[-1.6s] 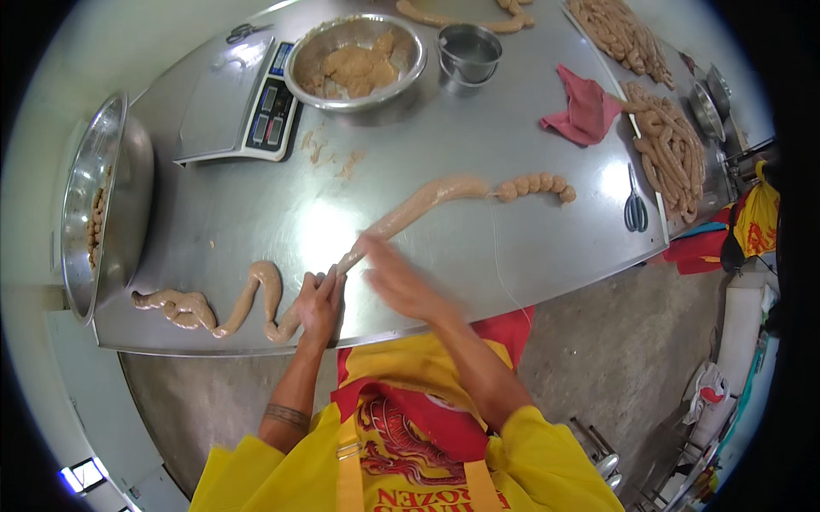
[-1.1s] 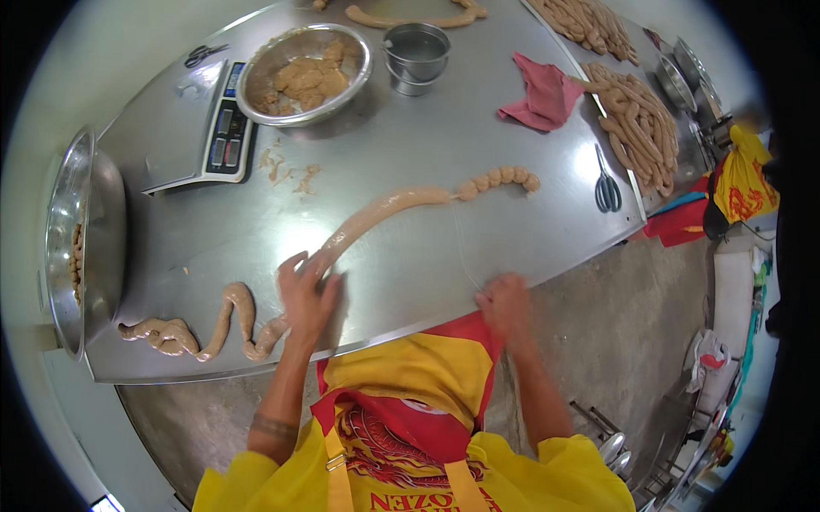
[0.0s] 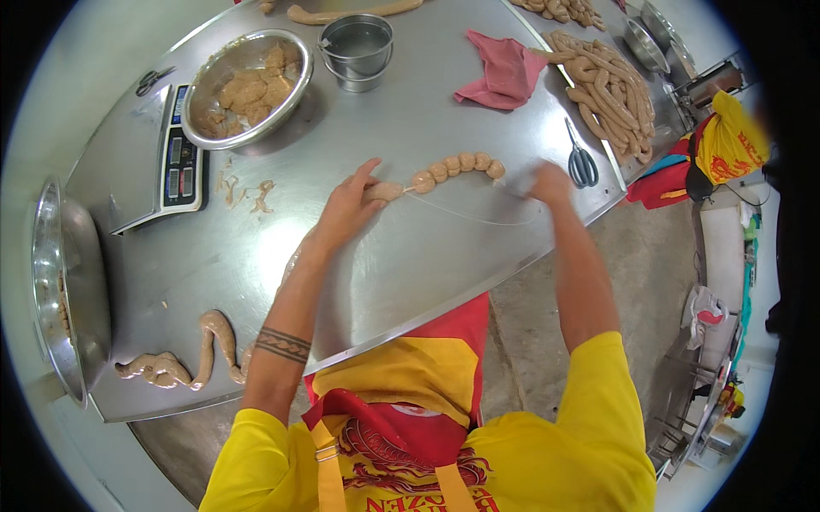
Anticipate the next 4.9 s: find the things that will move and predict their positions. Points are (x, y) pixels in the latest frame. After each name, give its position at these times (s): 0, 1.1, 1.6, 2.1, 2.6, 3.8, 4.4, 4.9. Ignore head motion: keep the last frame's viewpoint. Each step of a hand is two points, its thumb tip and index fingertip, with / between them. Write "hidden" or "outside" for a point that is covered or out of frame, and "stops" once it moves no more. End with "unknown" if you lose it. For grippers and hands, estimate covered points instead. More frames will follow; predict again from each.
chain of tied sausage balls: (459, 164) (434, 168) (420, 180) (416, 178) (411, 187) (402, 197) stops
thin white string: (480, 220) (450, 277) (440, 215) (440, 298) (450, 224) hidden (421, 302) (425, 304)
left hand: (380, 202)/(381, 162) (374, 206)/(383, 199) (356, 210)/(346, 167) (358, 210)/(361, 195) (343, 230)/(329, 186) (324, 241)/(302, 211) (329, 263)/(337, 246) (313, 262)/(289, 230)
right hand: (517, 190)/(529, 182) (576, 396)/(580, 392) (437, 187)/(441, 166) (544, 421)/(539, 418) (515, 192)/(524, 189) (337, 218)/(339, 208) (567, 402)/(561, 397) (343, 224)/(346, 218)

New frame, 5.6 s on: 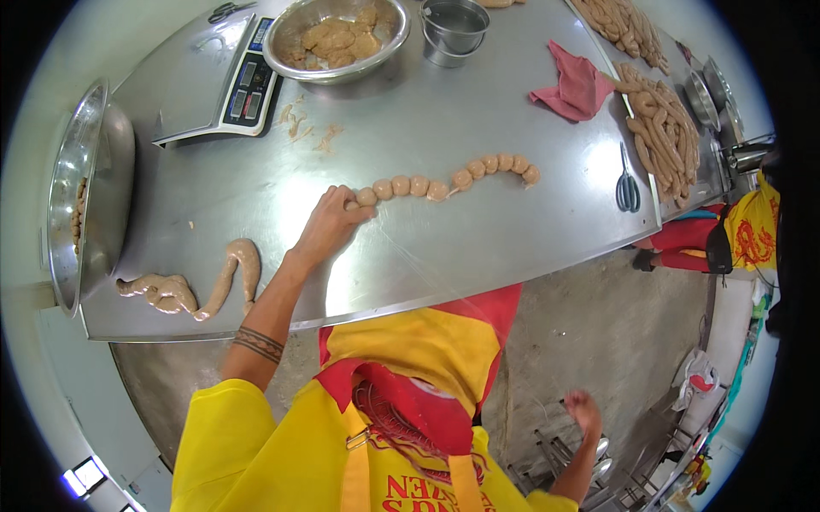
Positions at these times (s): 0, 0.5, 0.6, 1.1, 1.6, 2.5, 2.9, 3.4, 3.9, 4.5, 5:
chain of tied sausage balls: (446, 188) (444, 186) (444, 186) (444, 187) (438, 177) (421, 179) (421, 187) (418, 165) (417, 173) (417, 182) (405, 186)
thin white string: (455, 294) (425, 273) (425, 273) (425, 273) (439, 298) (431, 283) (430, 278) (438, 253) (470, 235) (440, 296) (457, 231)
left hand: (362, 223)/(376, 210) (289, 293)/(288, 286) (289, 290)/(289, 282) (363, 224)/(373, 203) (358, 206)/(373, 193) (343, 212)/(343, 201) (342, 221)/(337, 205) (324, 179)/(319, 187) (336, 220)/(331, 224) (322, 202)/(321, 205) (320, 242)/(318, 245)
right hand: (565, 402)/(563, 404) (316, 305)/(288, 276) (320, 280)/(294, 251) (515, 334)/(523, 304) (607, 380)/(617, 365) (572, 408)/(567, 408) (521, 234)/(548, 207) (528, 385)/(531, 373) (551, 211)/(562, 200) (543, 438)/(540, 436) (550, 206)/(561, 202)

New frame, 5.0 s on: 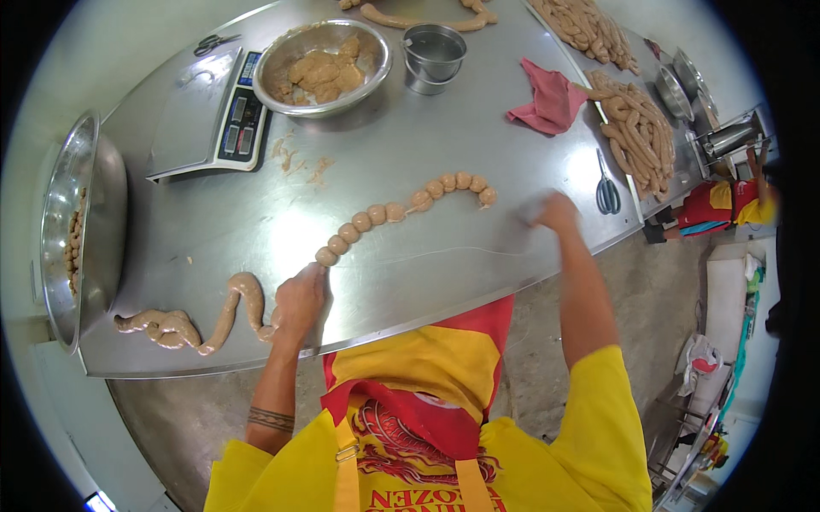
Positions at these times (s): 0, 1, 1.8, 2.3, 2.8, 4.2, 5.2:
chain of tied sausage balls: (396, 212) (417, 220) (405, 182) (399, 183) (421, 172) (401, 195) (398, 196)
thin white string: (448, 251) (425, 277) (448, 301) (447, 286) (432, 253) (432, 253) (451, 334)
left hand: (319, 271)/(316, 274) (358, 225)/(356, 225) (336, 238)/(345, 222) (328, 240)/(339, 227) (351, 224)/(358, 211) (308, 242)/(302, 231) (328, 234)/(332, 221)
right hand: (535, 218)/(545, 213) (498, 273)/(510, 242) (551, 373)/(548, 362) (548, 275)/(562, 250) (558, 256)/(582, 223) (473, 193)/(479, 188) (578, 401)/(580, 400)

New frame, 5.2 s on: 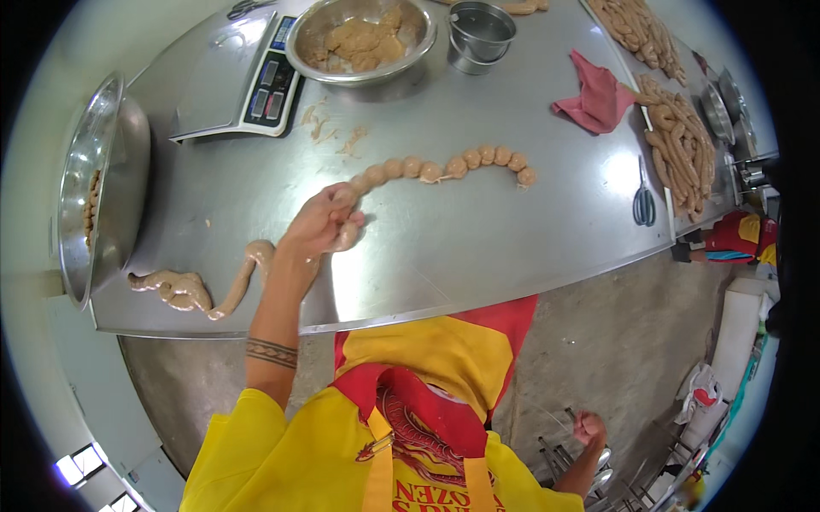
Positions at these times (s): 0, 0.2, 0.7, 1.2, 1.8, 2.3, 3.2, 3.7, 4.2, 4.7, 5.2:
chain of tied sausage balls: (430, 172) (428, 180) (426, 177) (416, 192) (415, 197) (417, 202) (416, 244) (389, 232) (382, 223) (370, 185) (362, 176)
thin white string: (468, 320) (469, 296) (465, 287) (461, 275) (437, 309) (455, 287) (474, 308) (483, 307) (485, 308) (462, 310) (491, 297)
left hand: (353, 203)/(359, 190) (345, 225)/(342, 203) (360, 230)/(360, 215) (352, 238)/(341, 220) (342, 240)/(335, 216) (345, 243)/(339, 228) (383, 254)/(377, 223) (328, 248)/(332, 245) (361, 220)/(347, 218) (360, 251)/(346, 246) (329, 221)/(343, 229)
right hand: (581, 408)/(583, 407) (626, 359)/(632, 344) (596, 375)/(593, 372) (637, 291)/(642, 278) (507, 380)/(508, 350) (639, 323)/(649, 309) (352, 341)/(328, 305) (374, 349)/(367, 303) (374, 332)/(380, 291) (382, 343)/(384, 295) (619, 366)/(613, 354)

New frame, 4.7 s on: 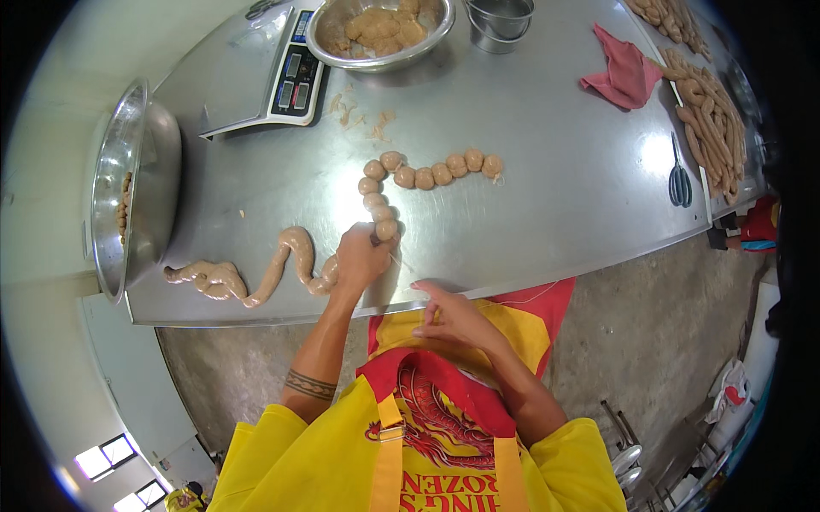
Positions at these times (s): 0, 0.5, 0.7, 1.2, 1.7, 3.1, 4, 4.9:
chain of tied sausage balls: (402, 174) (395, 164) (396, 163) (377, 175) (382, 173) (393, 218) (239, 64) (214, 149)
long stuffed sausage casing: (296, 239) (294, 238) (294, 237) (296, 237) (292, 238) (269, 268) stops
dark teal-handled scissors: (679, 178) (679, 178) (679, 178) (679, 178) (649, 168) (646, 179) (673, 171) (673, 171)
thin white string: (500, 300) (529, 285) (528, 290) (502, 275) (519, 255) (519, 255) hidden hidden
left hand: (395, 240)/(380, 236) (362, 211)/(377, 219) (367, 209)/(378, 219) (394, 240)/(385, 237) (371, 271)/(363, 262) (422, 214)/(413, 189) (241, 96)/(242, 74) (192, 149)/(194, 168)
right hand: (416, 332)/(419, 284) (656, 360)/(650, 347) (669, 359)/(665, 349) (692, 256)/(695, 247) (641, 180)/(653, 189) (642, 185)/(656, 190) (683, 229)/(683, 222) (601, 176)/(605, 163)

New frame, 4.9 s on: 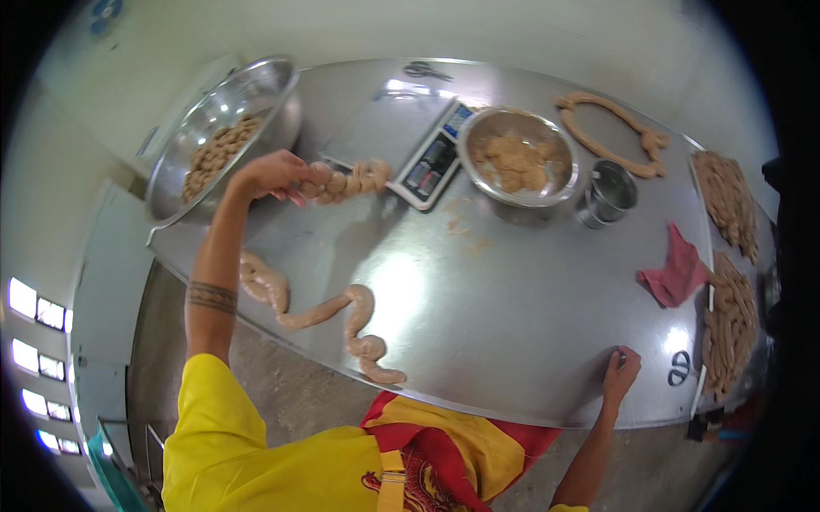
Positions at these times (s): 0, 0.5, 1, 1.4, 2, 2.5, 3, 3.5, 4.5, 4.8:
chain of tied sausage balls: (343, 182) (165, 174) hidden hidden hidden hidden hidden hidden hidden hidden
long stuffed sausage casing: (327, 308) (327, 308) (324, 353) (432, 270) (473, 282) (475, 330) (454, 302) (446, 313) (459, 307) (453, 321)
left hand: (320, 165)/(309, 181) (279, 279)/(297, 236) (494, 389)/(488, 371) (536, 342)/(543, 316) (340, 277)/(327, 277) (469, 341)/(471, 322) (394, 342)/(390, 312) (373, 346)/(372, 316) (366, 302)/(364, 296) (367, 362)/(369, 328)
right hand: (619, 354)/(627, 344) (591, 410)/(587, 408) (483, 405)/(497, 362) (601, 392)/(587, 387) (588, 371)/(598, 368) (587, 378)/(588, 380) (616, 386)/(613, 391) (591, 164)/(603, 184) (603, 352)/(603, 354) (596, 335)/(605, 325)

